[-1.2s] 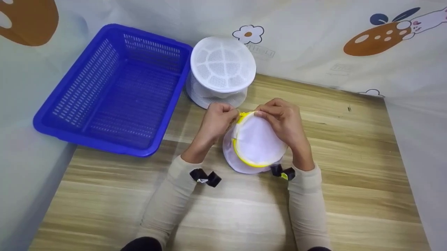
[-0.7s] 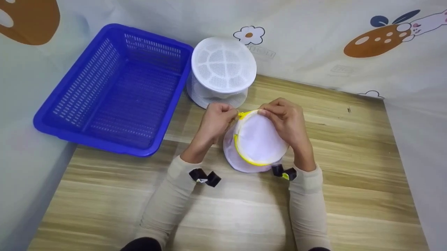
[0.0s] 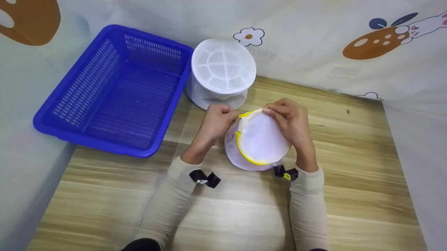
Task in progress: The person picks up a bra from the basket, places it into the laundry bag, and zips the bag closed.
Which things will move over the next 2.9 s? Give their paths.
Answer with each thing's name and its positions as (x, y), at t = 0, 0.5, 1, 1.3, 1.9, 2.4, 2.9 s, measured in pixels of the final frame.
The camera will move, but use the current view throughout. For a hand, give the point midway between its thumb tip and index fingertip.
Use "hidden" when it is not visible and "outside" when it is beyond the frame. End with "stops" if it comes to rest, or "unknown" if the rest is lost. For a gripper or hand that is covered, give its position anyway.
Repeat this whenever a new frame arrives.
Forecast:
small mesh laundry bag with yellow zipper: (258, 139) (261, 138) (260, 137) (262, 137) (275, 118) (276, 100) hidden
left hand: (231, 120) (231, 121) (231, 122) (239, 116) (235, 107) (237, 108) unknown
right hand: (262, 112) (264, 110) (264, 110) (267, 110) (295, 95) (297, 81) unknown

